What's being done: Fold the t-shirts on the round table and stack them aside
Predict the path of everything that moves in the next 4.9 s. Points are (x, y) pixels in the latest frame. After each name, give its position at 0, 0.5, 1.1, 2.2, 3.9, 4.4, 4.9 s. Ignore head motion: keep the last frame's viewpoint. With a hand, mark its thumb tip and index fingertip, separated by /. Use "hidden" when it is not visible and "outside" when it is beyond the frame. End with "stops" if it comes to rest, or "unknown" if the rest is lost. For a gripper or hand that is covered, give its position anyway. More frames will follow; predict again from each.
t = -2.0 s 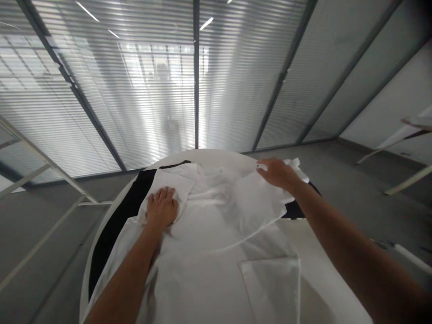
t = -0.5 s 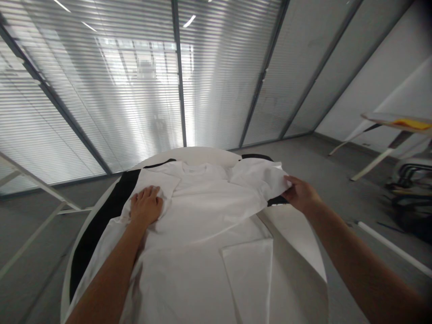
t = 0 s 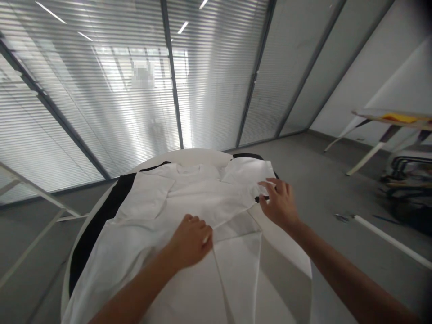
white t-shirt: (179, 238) (188, 251) (191, 256) (188, 244) (187, 239) (184, 232) (186, 232)
left hand: (209, 235)/(207, 238) (234, 279)/(237, 278) (206, 232)/(213, 226) (199, 231)/(203, 215) stops
right hand: (264, 196)/(260, 184) (251, 239)/(248, 239) (292, 304)/(281, 309) (262, 170)/(266, 166) unknown

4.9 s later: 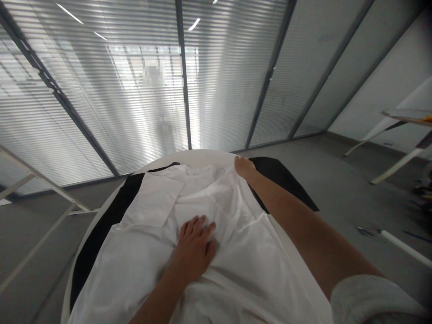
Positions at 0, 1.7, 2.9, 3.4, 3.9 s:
white t-shirt: (196, 243) (201, 251) (201, 231) stops
left hand: (211, 243)/(215, 225) (176, 202)/(180, 199) (144, 172)/(144, 175) (138, 171)/(136, 172) (153, 173)/(153, 163)
right hand: (237, 161)/(236, 160) (233, 193)/(233, 185) (236, 160)/(235, 159) (236, 159)/(233, 157) (231, 166)/(226, 161)

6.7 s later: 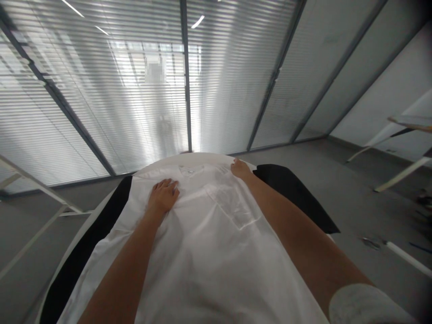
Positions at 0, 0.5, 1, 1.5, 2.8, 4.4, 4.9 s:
white t-shirt: (192, 245) (193, 247) (197, 249) (194, 260) (150, 264) (158, 264) (161, 263)
right hand: (234, 164)/(233, 163) (233, 171)/(232, 172) (212, 175)/(211, 180) (214, 207)/(210, 194) (116, 279)/(114, 249) (197, 213)/(190, 206) (197, 208)/(193, 197)

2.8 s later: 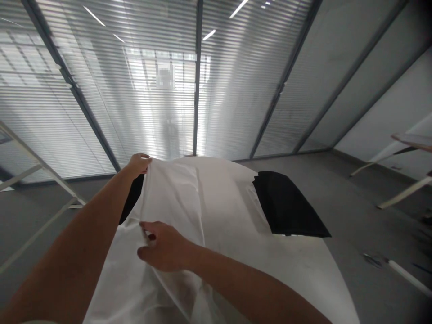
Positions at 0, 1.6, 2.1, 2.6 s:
left hand: (154, 160)/(151, 158) (150, 188)/(151, 180) unknown
right hand: (140, 251)/(137, 229) (204, 208)/(198, 202) (203, 205)/(200, 195) (197, 188)/(194, 182)

